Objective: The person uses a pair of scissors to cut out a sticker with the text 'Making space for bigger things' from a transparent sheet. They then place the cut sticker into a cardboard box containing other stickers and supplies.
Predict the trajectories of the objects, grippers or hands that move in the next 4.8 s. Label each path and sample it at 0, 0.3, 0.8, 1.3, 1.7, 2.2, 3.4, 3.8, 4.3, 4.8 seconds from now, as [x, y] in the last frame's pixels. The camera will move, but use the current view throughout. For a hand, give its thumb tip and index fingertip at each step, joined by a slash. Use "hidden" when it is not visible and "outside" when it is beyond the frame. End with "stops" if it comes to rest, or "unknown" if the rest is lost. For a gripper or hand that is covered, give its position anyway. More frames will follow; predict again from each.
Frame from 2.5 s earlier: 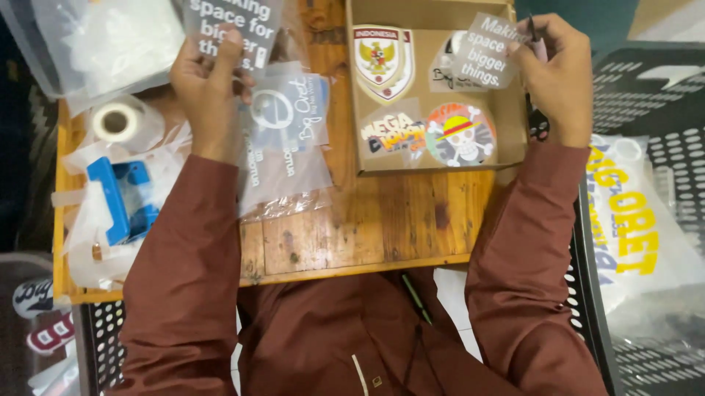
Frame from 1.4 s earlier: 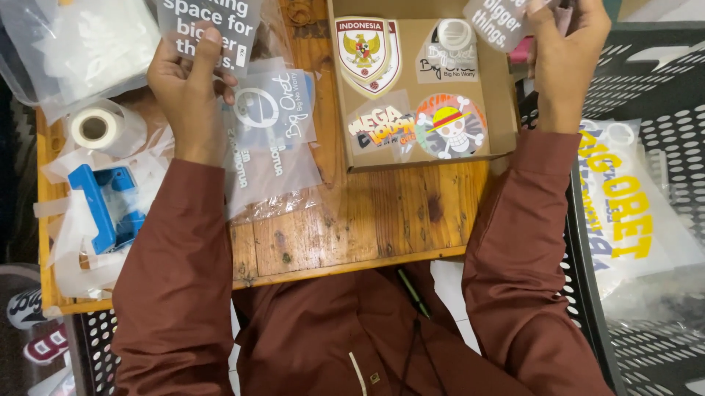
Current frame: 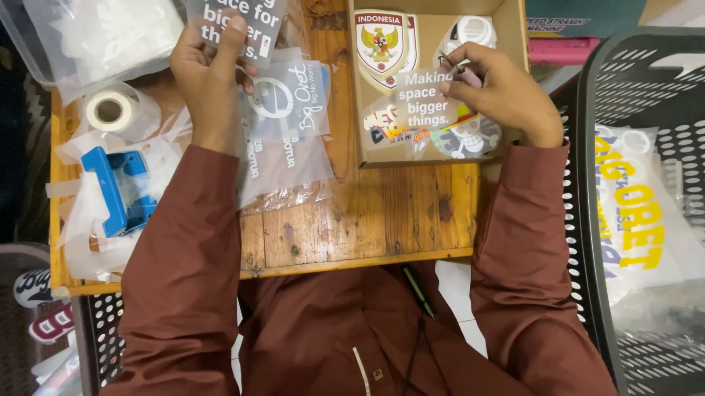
small clear 'Making space' sticker: [427, 100] [541, 8] [529, 15] [498, 21] [487, 27] [485, 27] [468, 48] [438, 82] [411, 114] [394, 136]
large clear 'Making space' sticker with white logo: [236, 22] [235, 21] [237, 19] [238, 19] [248, 25] [255, 33] [255, 34] stops
pink thread snip scissors: [463, 73] [606, 14] [596, 20] [560, 23] [548, 27] [541, 28] [519, 43] [477, 60] [443, 87] [479, 77]
left hand: [239, 20]/[235, 18] [238, 19]/[236, 21] [242, 20]/[237, 21] [244, 21]/[238, 26] [257, 27]/[241, 31] [263, 34]/[247, 7] [262, 39]/[256, 22] [263, 39]/[257, 23] [264, 41]/[258, 34] [263, 40]/[257, 39]
right hand: [443, 84]/[448, 72] outside outside [534, 6]/[547, 26] [522, 13]/[532, 21] [516, 18]/[529, 14] [494, 38]/[500, 24] [451, 72]/[459, 59] [425, 103]/[430, 90] [449, 91]/[451, 89]

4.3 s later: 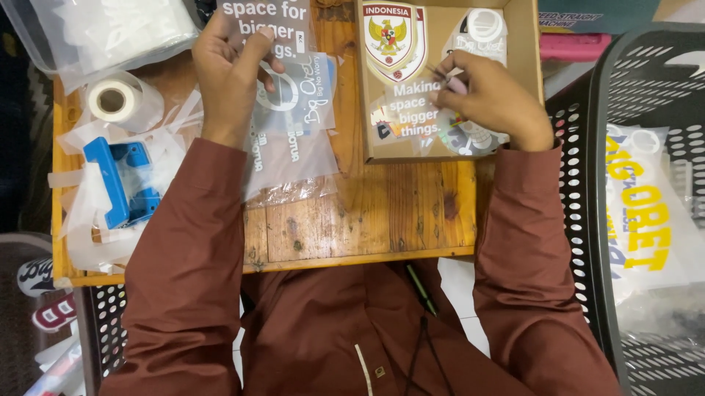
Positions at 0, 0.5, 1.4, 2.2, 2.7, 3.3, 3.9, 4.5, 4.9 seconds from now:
small clear 'Making space' sticker: [418, 109] [402, 133] stops
large clear 'Making space' sticker with white logo: [266, 24] [267, 25] [264, 25] [266, 26] [265, 27] [265, 26] [267, 27] [262, 57] [262, 114]
pink thread snip scissors: [452, 82] [489, 73] [478, 92] [517, 63] [524, 60] [522, 79] [538, 60] stops
straw-hat skull sticker: [471, 134] [471, 134] [471, 125] [482, 121] [483, 127] stops
round sticker with dark purple radial lettering: hidden hidden hidden hidden [480, 78] [480, 102] [484, 91] stops
left hand: [270, 31]/[264, 24] [268, 31]/[263, 29] [268, 31]/[263, 26] [271, 32]/[264, 32] [271, 30]/[266, 20] [271, 31]/[264, 30] [273, 31]/[265, 24] [261, 73]/[250, 31] [259, 126]/[248, 67]
right hand: [432, 98]/[437, 85] [458, 87]/[459, 84] [471, 124]/[474, 97] [489, 82]/[501, 69] [503, 65]/[505, 62] [493, 109]/[504, 85] [511, 65]/[528, 65] [512, 68]/[527, 67] [516, 70]/[530, 72]

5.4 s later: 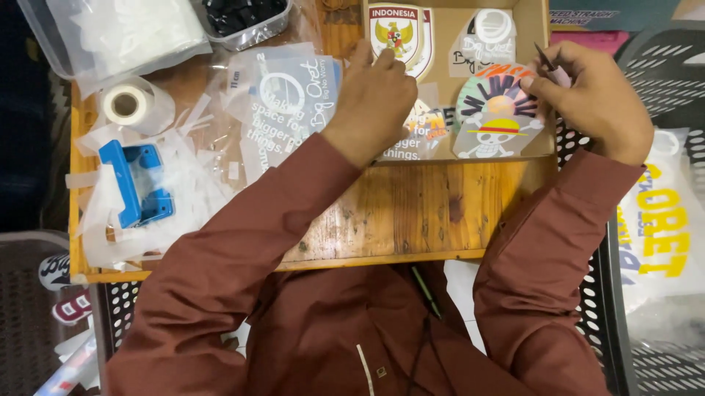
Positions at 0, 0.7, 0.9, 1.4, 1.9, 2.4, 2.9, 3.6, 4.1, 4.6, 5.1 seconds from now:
small clear 'Making space' sticker: [412, 140] [412, 140] [412, 140] [419, 136] [418, 142] [416, 149] [415, 156] hidden hidden [431, 137] [432, 125]
pink thread snip scissors: [554, 70] [553, 73] [553, 72] [553, 73] [554, 71] [560, 67] [566, 63] [545, 70] [547, 67] [525, 72] [532, 81]
straw-hat skull sticker: [495, 136] [495, 136] [495, 136] [495, 136] [495, 136] [488, 133] [485, 132] [490, 132] [490, 133] [482, 134] [479, 131]
round sticker with dark purple radial lettering: [499, 105] [498, 107] [499, 106] [499, 106] [500, 102] [503, 96] [505, 91] [491, 101] [491, 97] [474, 105] [474, 97]
clear 'MEGA' lettering sticker: [424, 123] [424, 123] [424, 123] [453, 119] [456, 126] [459, 133] [463, 140] [494, 131] [493, 140] [497, 123] [521, 105]
left hand: [407, 137]/[394, 102] [404, 148]/[394, 113] [406, 146]/[401, 109] [399, 143]/[397, 123] [387, 129]/[396, 143] [390, 128]/[400, 134] [389, 131]/[398, 133] [443, 145]/[428, 136] [433, 150]/[426, 138] [417, 144]/[444, 74] [436, 120]/[419, 118]
right hand: [529, 82]/[536, 79] [527, 85]/[535, 80] [527, 84]/[534, 81] [529, 83]/[536, 79] [530, 81]/[537, 79] [532, 75]/[543, 72] [536, 66]/[549, 66] [518, 78]/[527, 74] [518, 74]/[529, 71] [495, 79]/[505, 76] [491, 108]/[511, 90]

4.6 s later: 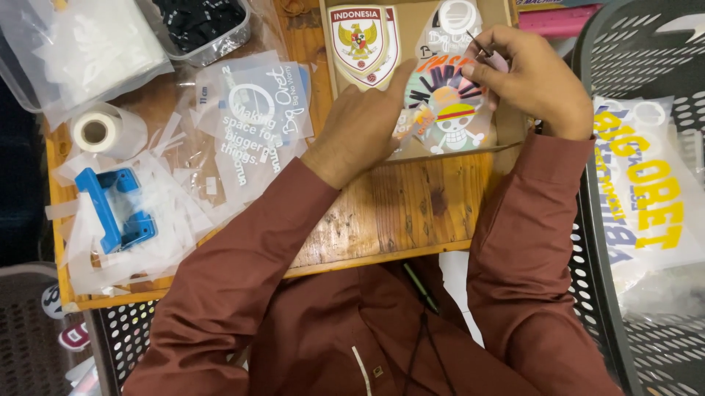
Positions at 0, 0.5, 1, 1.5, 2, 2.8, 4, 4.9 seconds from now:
small clear 'Making space' sticker: [394, 134] [390, 123] [372, 96] [350, 85] [347, 91] [345, 94] [327, 88] [326, 92]
pink thread snip scissors: [491, 58] [499, 67] [551, 37] [540, 37] [461, 80] [464, 91] [433, 93] [480, 70]
straw-hat skull sticker: [455, 124] [451, 122] [491, 74] [478, 70] [445, 124] [439, 123] [400, 124] [466, 110]
round sticker with dark purple radial lettering: [445, 96] [443, 88] [425, 55] [405, 33] [395, 43] [387, 50] [365, 31] [363, 38]
clear 'MEGA' lettering sticker: [412, 123] [408, 107] [393, 81] [371, 61] [366, 68] [363, 73] [343, 58] [342, 63]
round orange and teal sticker: hidden hidden [456, 124] [456, 124] [456, 124] [456, 124] [406, 128] [385, 129]
left hand: [393, 140]/[411, 68] [408, 115]/[391, 115] [396, 89]/[363, 97] [381, 68]/[336, 77] [373, 76]/[359, 83] [370, 81]/[360, 85] [351, 71]/[349, 64] [350, 76]/[350, 69]
right hand: [463, 68]/[473, 64] [461, 98]/[480, 78] [517, 43]/[523, 38] [507, 40]/[510, 27] [446, 90]/[485, 100] [451, 113]/[474, 112] [412, 121]/[426, 108] [490, 102]/[492, 80]

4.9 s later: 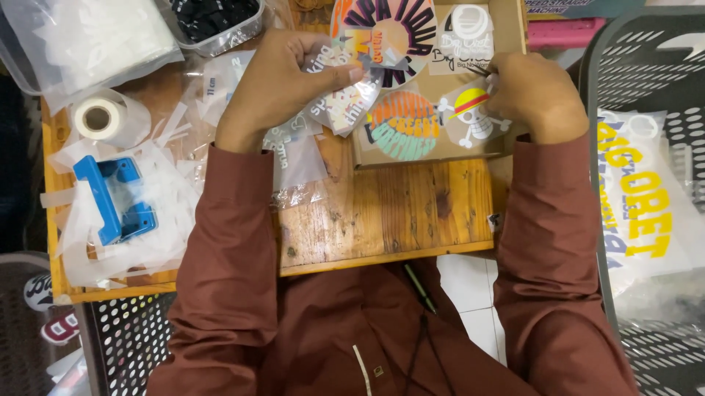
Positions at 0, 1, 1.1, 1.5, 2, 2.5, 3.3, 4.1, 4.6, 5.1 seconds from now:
small clear 'Making space' sticker: [340, 89] [354, 97] [353, 95] [338, 78] [342, 81] [366, 107] [351, 69] [353, 72] [369, 96] [389, 88]
pink thread snip scissors: [487, 75] [472, 43] [474, 41] [463, 82] [425, 91] [458, 67] [463, 69] [435, 89] [476, 44] [455, 60]
straw-hat skull sticker: [474, 113] [461, 131] stops
round sticker with dark purple radial lettering: [387, 36] [406, 58] [408, 51] [422, 115] [405, 127] [400, 132] stops
clear 'MEGA' lettering sticker: [359, 61] [379, 77] [378, 75] [358, 47] [365, 48] [373, 75] [409, 109] [392, 122] [380, 130] [380, 130]
left hand: [366, 73]/[366, 67] [381, 87]/[376, 88] [380, 86]/[378, 85] [362, 59]/[359, 51] [363, 64]/[355, 65] [386, 105]/[376, 78] [370, 58]/[333, 77] [367, 56]/[353, 75] [378, 65]/[366, 88] [350, 43]/[365, 58]
right hand: [496, 107]/[498, 85] [425, 60]/[433, 16] [428, 49]/[437, 30] [443, 102]/[438, 78] [413, 118]/[420, 93] [429, 74]/[420, 64] [436, 88]/[437, 85] [409, 115]/[419, 100] [438, 45]/[437, 53] [414, 80]/[420, 73]

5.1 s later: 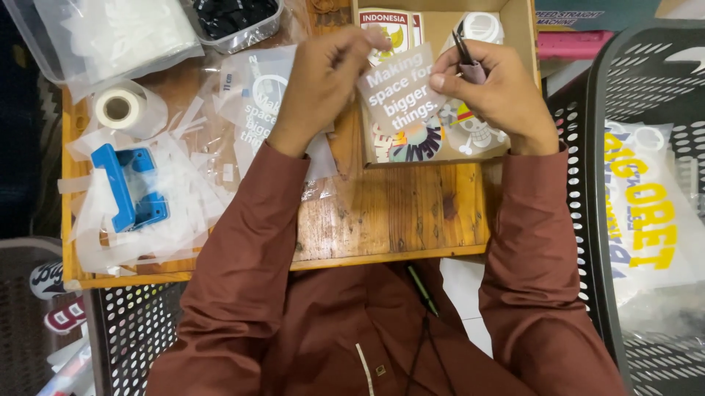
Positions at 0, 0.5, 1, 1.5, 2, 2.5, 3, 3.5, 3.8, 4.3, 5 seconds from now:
small clear 'Making space' sticker: [403, 89] [419, 80] [407, 57] [411, 46] [408, 40] [403, 36] [403, 41] [406, 52] [406, 54] [406, 52] [397, 62]
pink thread snip scissors: [469, 64] [481, 62] [477, 55] [489, 50] [498, 61] [474, 90] [475, 93] [482, 95] [484, 96] [453, 109] [434, 124]
left hand: [369, 43]/[383, 59] [360, 24]/[366, 38] [398, 66]/[374, 85] [402, 70]/[394, 73] [403, 65]/[395, 73] [399, 61]/[396, 65] [402, 63]/[387, 77] [403, 70]/[373, 89] [403, 71]/[371, 91] [403, 76]/[396, 29] [403, 80]/[412, 78]
right hand: [429, 83]/[435, 76] [445, 74]/[453, 74] [440, 61]/[451, 62] [449, 51]/[455, 56] [461, 70]/[464, 69] [467, 126]/[469, 86] [468, 125]/[473, 105] [467, 126]/[481, 94] [470, 127]/[481, 97] [433, 119]/[445, 75] [472, 148]/[477, 91]

